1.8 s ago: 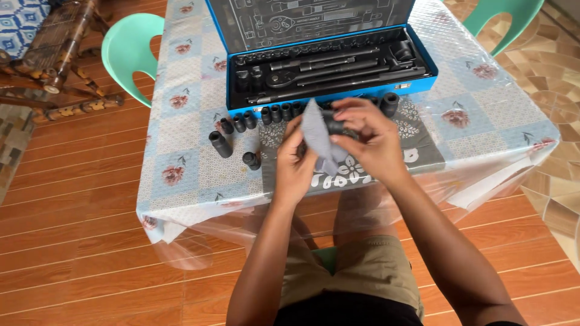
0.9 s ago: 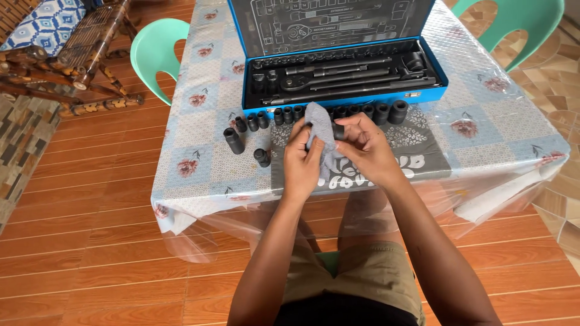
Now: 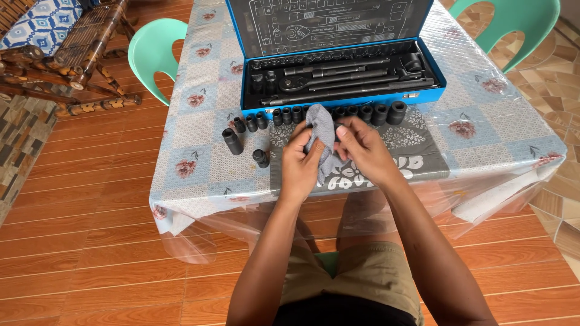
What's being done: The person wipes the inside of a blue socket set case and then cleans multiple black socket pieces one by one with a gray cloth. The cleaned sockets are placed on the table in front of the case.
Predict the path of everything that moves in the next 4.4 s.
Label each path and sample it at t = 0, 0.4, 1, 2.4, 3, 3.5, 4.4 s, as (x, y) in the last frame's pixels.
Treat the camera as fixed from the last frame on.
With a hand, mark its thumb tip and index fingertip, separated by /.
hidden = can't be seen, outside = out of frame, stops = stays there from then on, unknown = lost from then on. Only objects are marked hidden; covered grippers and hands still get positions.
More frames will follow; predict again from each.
gray cloth: (323, 135) (329, 136) (324, 134) (325, 136) (313, 132) (328, 133) (338, 128)
large black socket: (337, 132) (340, 133) (344, 134) (341, 133) (343, 121) (351, 120) (356, 121)
left hand: (323, 137)/(328, 137) (336, 144)/(331, 143) (329, 138)/(331, 138) (323, 138)/(330, 134) (303, 126)/(316, 118) (327, 142)/(332, 132) (349, 139)/(336, 136)
right hand: (341, 127)/(330, 131) (348, 118)/(338, 142) (338, 134)/(333, 131) (337, 139)/(337, 125) (354, 125)/(348, 99) (350, 129)/(350, 108) (357, 124)/(350, 118)

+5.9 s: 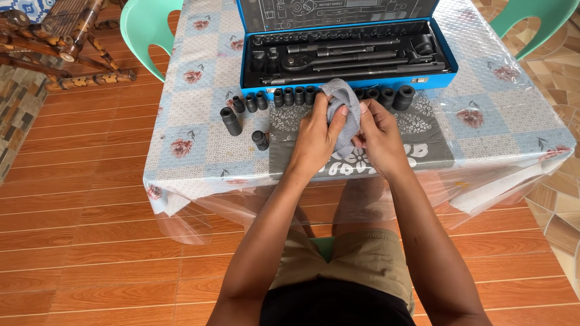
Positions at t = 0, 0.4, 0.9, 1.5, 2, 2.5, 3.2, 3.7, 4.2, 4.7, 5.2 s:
left hand: (346, 109)/(337, 101) (341, 104)/(332, 98) (347, 109)/(340, 95) (347, 111)/(339, 95) (346, 115)/(340, 107) (349, 112)/(340, 111) (347, 112)/(337, 116) (349, 116)/(337, 118) (340, 111)/(334, 108) stops
right hand: (364, 106)/(348, 113) (360, 106)/(348, 121) (359, 111)/(365, 99) (352, 115)/(365, 97) (366, 104)/(358, 95) (368, 104)/(356, 102) (364, 101)/(349, 105) (369, 100)/(354, 123) (344, 120)/(352, 101) stops

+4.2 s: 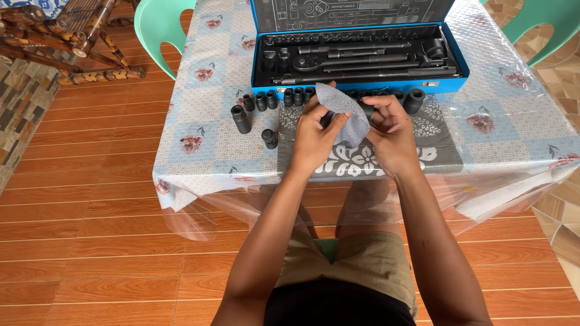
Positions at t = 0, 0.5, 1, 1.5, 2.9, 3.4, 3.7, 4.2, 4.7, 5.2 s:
large black socket: (366, 110) (362, 108) (362, 107) (361, 108) (357, 115) (353, 120) (358, 114) (349, 116) (352, 117) (354, 115)
left hand: (351, 111)/(345, 109) (351, 108)/(344, 110) (351, 107)/(343, 110) (351, 107)/(339, 114) (343, 109)/(347, 106) (338, 104)/(345, 109) (343, 108)/(346, 108) (333, 106)/(338, 105) (335, 107)/(339, 105) (338, 106)/(340, 101)
right hand: (354, 121)/(363, 102) (354, 121)/(360, 103) (354, 119)/(360, 100) (354, 125)/(362, 98) (354, 128)/(356, 112) (349, 137)/(353, 120) (357, 121)/(354, 113) (351, 131)/(360, 97) (356, 122)/(355, 110) (352, 129)/(355, 109)

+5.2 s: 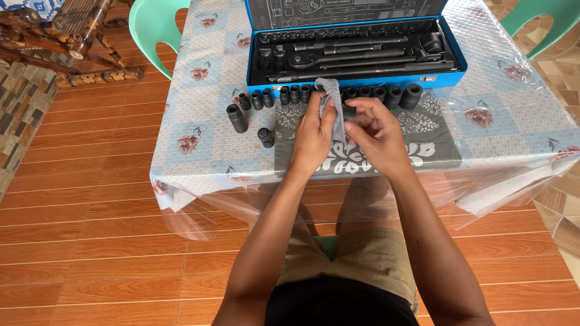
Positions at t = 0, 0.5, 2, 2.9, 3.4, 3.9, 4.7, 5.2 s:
gray cloth: (333, 106) (332, 107) (334, 106) (335, 105) (345, 112) (348, 120) (344, 110) (336, 108)
large black socket: (349, 112) (348, 116) (348, 114) (349, 110) (367, 103) (368, 102) (366, 106) (360, 107)
left hand: (333, 103)/(335, 98) (332, 103)/(334, 99) (332, 101)/(333, 98) (333, 100)/(334, 97) (345, 106)/(336, 99) (355, 114)/(348, 110) (345, 108)/(342, 102) (351, 113)/(338, 108)
right hand: (348, 126)/(350, 106) (343, 129)/(347, 110) (344, 128)/(344, 109) (349, 120)/(347, 103) (356, 115)/(367, 92) (371, 103)/(367, 92) (358, 112)/(365, 97) (353, 118)/(359, 101)

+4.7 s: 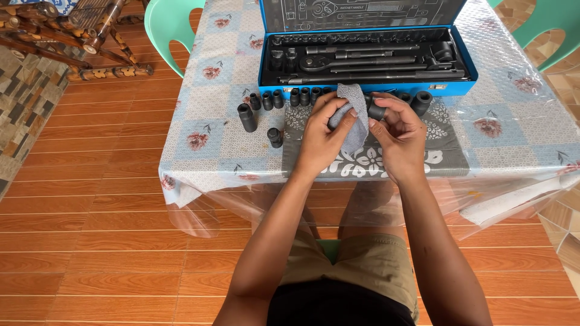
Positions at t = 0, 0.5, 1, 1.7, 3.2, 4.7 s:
gray cloth: (353, 115) (346, 112) (346, 116) (345, 121) (341, 107) (346, 128)
large black socket: (376, 111) (370, 112) (370, 111) (369, 112) (380, 107) (376, 128)
left hand: (355, 113)/(352, 107) (361, 118)/(348, 113) (348, 118)/(357, 108) (354, 115)/(355, 119) (343, 104)/(331, 86) (346, 114)/(339, 90)
right hand: (368, 117)/(375, 102) (362, 123)/(370, 107) (371, 117)/(377, 98) (379, 112)/(377, 98) (395, 108)/(391, 93) (351, 132)/(361, 109)

